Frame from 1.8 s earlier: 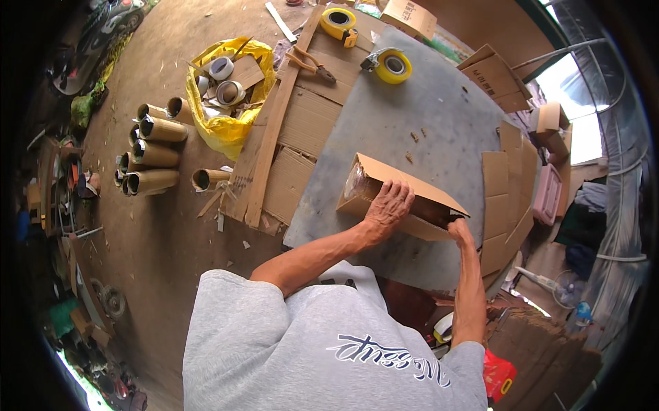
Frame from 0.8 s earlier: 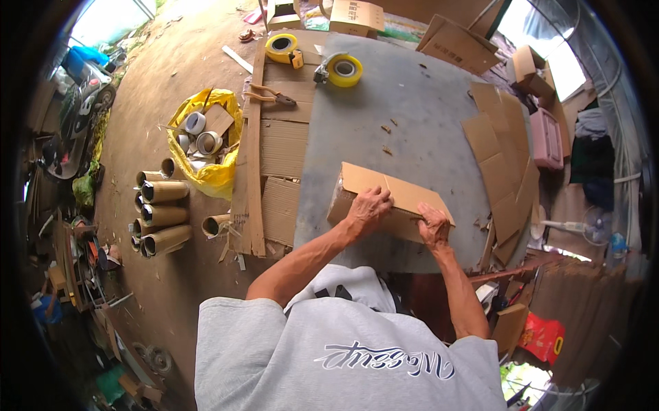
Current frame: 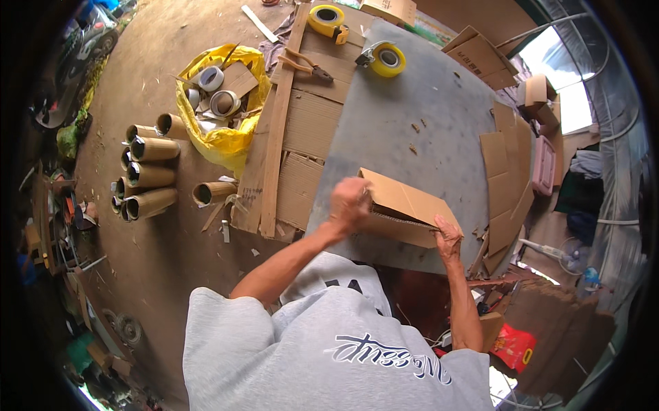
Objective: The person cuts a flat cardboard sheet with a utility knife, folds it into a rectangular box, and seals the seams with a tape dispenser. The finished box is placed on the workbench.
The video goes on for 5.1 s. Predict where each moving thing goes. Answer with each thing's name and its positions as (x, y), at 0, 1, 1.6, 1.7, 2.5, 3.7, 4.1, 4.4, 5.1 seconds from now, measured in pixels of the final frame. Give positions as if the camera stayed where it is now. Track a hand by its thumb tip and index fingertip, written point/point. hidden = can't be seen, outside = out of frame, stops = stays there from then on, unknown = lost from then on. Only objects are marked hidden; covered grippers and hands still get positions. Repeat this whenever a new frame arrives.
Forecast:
white tape dispenser with yellowish roll: (468, 305) (468, 305) (468, 305) (468, 305) (468, 305) (470, 290) (430, 267) (402, 249) (411, 248)
left hand: (370, 203)/(368, 187) (366, 213)/(366, 184) (339, 176)/(342, 171) (334, 166)/(338, 163) (396, 217)/(404, 204) (396, 204)/(396, 195) (410, 218)/(413, 208) (410, 222)/(423, 216) (432, 223)/(422, 225)
right hand: (435, 232)/(436, 217) (436, 239)/(439, 215) (429, 231)/(432, 219) (427, 230)/(430, 218) (414, 214)/(417, 209) (459, 292)/(457, 298) (420, 286)/(427, 277) (395, 269)/(396, 258) (408, 264)/(404, 256)

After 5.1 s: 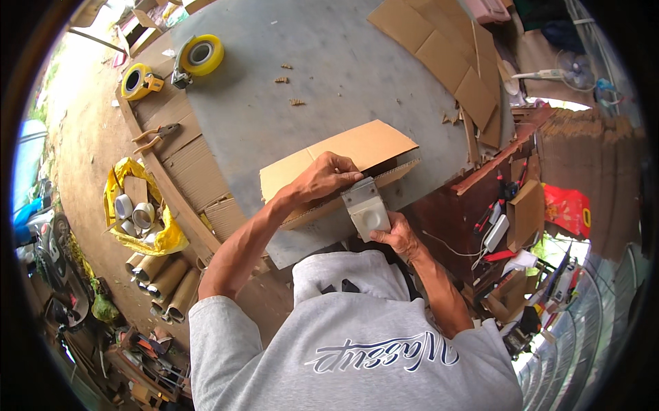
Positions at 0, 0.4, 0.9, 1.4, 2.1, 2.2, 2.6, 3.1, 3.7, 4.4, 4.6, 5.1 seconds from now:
white tape dispenser with yellowish roll: (367, 210) (367, 205) (369, 210) (369, 217) (364, 209) (368, 211) (367, 207) (367, 202) (373, 238) (361, 221) (361, 221) (354, 234)
left hand: (361, 177)/(355, 184) (350, 153)/(347, 161) (334, 143)/(332, 145) (342, 161)/(335, 159) (330, 210)/(343, 166) (330, 212)/(342, 168) (339, 201)/(338, 166) (338, 190)/(337, 174) (336, 190)/(338, 168) (348, 189)/(344, 169) (353, 188)/(347, 167) (349, 182)/(344, 167)
right hand: (368, 233)/(365, 222) (374, 222)/(367, 218) (377, 220)/(369, 227) (376, 224)/(368, 234) (374, 209)/(365, 219) (377, 206)/(366, 218) (375, 196)/(364, 209) (375, 189)/(362, 202) (386, 241)/(379, 252) (365, 213)/(372, 231) (364, 215)/(371, 232) (346, 225)/(356, 230)

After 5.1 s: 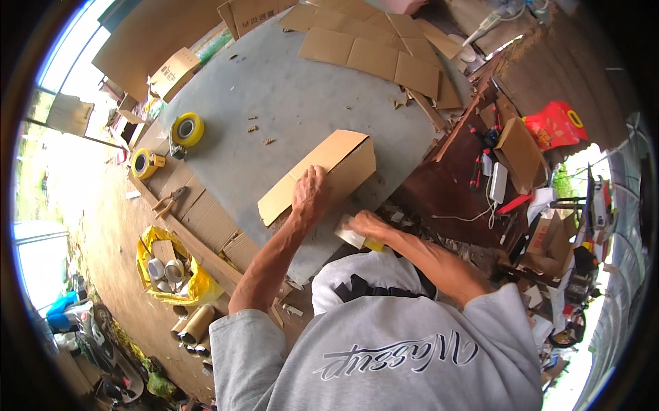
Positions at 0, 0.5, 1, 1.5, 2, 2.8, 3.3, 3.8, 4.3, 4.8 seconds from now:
white tape dispenser with yellowish roll: (355, 232) (386, 198) (395, 189) (382, 179) (380, 180) (370, 187) (368, 185) (380, 196) (378, 191) (374, 199)
left hand: (329, 186)/(320, 176) (336, 168)/(327, 163) (374, 157)/(380, 165) (347, 143)/(351, 144) (336, 130)/(338, 134) (339, 150)/(337, 149) (336, 178)/(345, 145) (338, 178)/(342, 149) (364, 159)/(345, 155) (359, 159)/(343, 152)
right hand: (342, 225)/(356, 229) (392, 204)/(389, 209) (405, 199)/(402, 195) (393, 183)/(389, 192) (390, 182)/(385, 190) (379, 188)/(373, 194) (376, 186)/(371, 194) (388, 193)/(386, 204) (377, 179)/(382, 194) (363, 194)/(366, 192)

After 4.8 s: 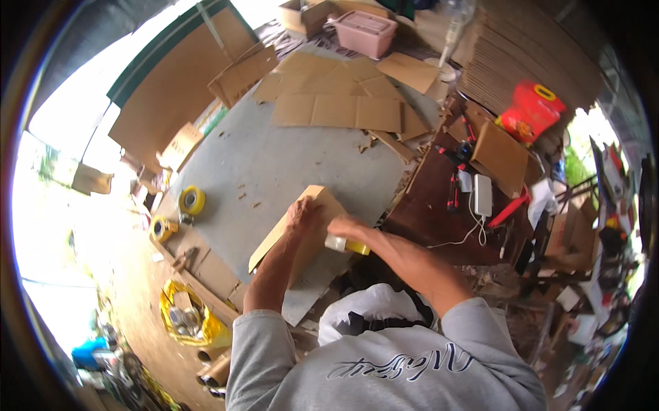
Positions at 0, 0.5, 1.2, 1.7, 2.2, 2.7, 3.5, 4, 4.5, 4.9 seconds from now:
white tape dispenser with yellowish roll: (345, 242) (392, 268) (317, 295) (288, 305) (285, 293) (285, 295) (288, 292) (299, 309) (309, 301) (305, 301)
left hand: (325, 209)/(311, 205) (283, 250)/(272, 241) (287, 276)/(296, 273) (275, 282)/(278, 283) (262, 258)/(264, 257) (260, 270)/(256, 254) (291, 277)/(275, 257) (290, 279)/(278, 258) (285, 285)/(278, 258) (288, 278)/(273, 260)
right hand: (332, 240)/(338, 237) (394, 261)/(400, 275) (322, 304)/(328, 297) (287, 308)/(302, 309) (282, 286)/(296, 297) (282, 286)/(296, 299) (285, 286)/(300, 297) (300, 303)/(312, 318) (308, 296)/(329, 308) (301, 295)/(323, 306)

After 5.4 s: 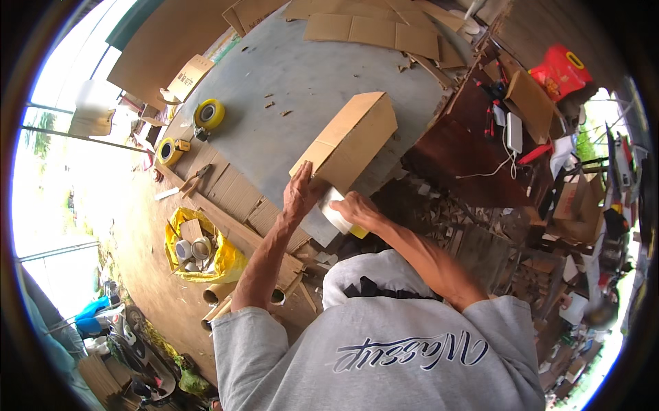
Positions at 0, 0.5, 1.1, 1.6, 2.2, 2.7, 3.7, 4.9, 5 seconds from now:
white tape dispenser with yellowish roll: (341, 213) (375, 237) (393, 227) (360, 234) (324, 240) (310, 230) (323, 226) (382, 216) (381, 218)
left hand: (325, 185)/(309, 162) (328, 183)/(312, 174) (339, 186)/(324, 175) (343, 194)/(324, 176) (313, 212)/(316, 220) (300, 166)/(301, 172) (344, 187)/(331, 155) (337, 198)/(338, 152) (338, 198)/(339, 152)
right hand: (329, 205)/(346, 208) (370, 233)/(381, 240) (399, 234)/(395, 234) (359, 254)/(367, 243) (325, 261)/(340, 255) (301, 242)/(320, 238) (310, 236)/(324, 241) (368, 222)/(377, 213) (365, 224)/(372, 218)

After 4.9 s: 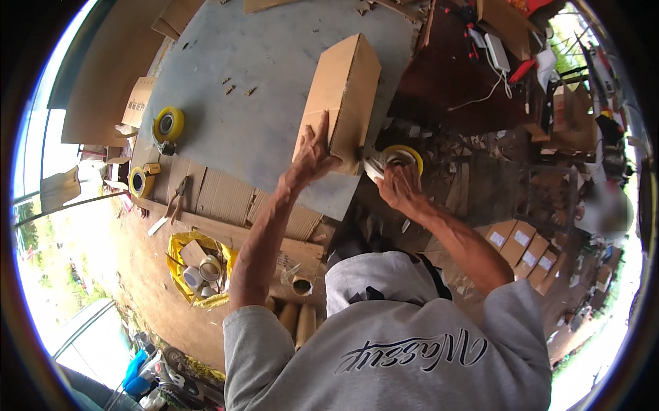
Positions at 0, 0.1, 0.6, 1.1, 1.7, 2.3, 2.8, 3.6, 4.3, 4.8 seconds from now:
long brown cardboard box: (339, 105) (337, 104) (337, 105) (326, 107) (305, 88) (301, 95) (301, 95) (301, 95) (300, 92) (308, 88)
white tape dispenser with yellowish roll: (393, 167) (392, 171) (392, 172) (426, 147) (427, 139) (406, 180) (341, 190) (337, 178) (340, 173) (391, 136)
left hand: (338, 163)/(322, 113) (339, 163)/(324, 113) (346, 158)/(330, 114) (282, 159)/(285, 165) (319, 150)/(295, 143) (370, 169)/(372, 168) (297, 166)/(300, 167) (298, 128)/(295, 127) (335, 140)/(293, 110) (325, 149)/(288, 109)
right hand: (380, 178)/(387, 166) (377, 182)/(383, 173) (374, 184)/(384, 179) (420, 147)/(432, 155) (433, 146)/(434, 147) (421, 196)/(423, 179) (346, 202)/(363, 191) (335, 199)/(352, 186) (332, 195)/(345, 185) (398, 164)/(396, 143)

